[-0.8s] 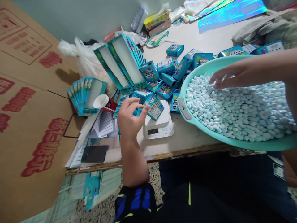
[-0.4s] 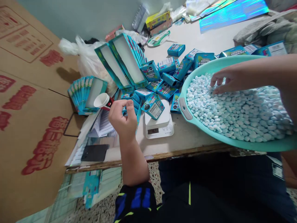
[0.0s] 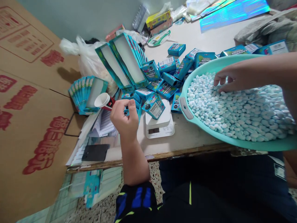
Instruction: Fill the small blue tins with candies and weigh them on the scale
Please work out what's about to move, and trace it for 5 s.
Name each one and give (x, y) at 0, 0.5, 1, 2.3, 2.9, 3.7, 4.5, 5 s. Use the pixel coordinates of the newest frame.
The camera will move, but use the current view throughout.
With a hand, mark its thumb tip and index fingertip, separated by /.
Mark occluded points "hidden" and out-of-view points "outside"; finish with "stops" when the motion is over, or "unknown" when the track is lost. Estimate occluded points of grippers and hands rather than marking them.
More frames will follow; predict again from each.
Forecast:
small blue candy box: (155, 107) (155, 106) (157, 81) (155, 100) (150, 107) stops
left hand: (131, 101)/(134, 106) (150, 108)/(140, 98) (163, 86)/(156, 84) (157, 103)/(150, 97) (139, 103)/(138, 97) (127, 98)/(129, 99) (147, 103)/(144, 98) (157, 103)/(152, 94)
right hand: (219, 91)/(214, 87) (218, 91)/(216, 88) (215, 57)/(210, 64) (207, 92)/(201, 86) (213, 91)/(209, 90) (216, 87)/(212, 92) (211, 89)/(212, 95) (209, 93)/(210, 96)

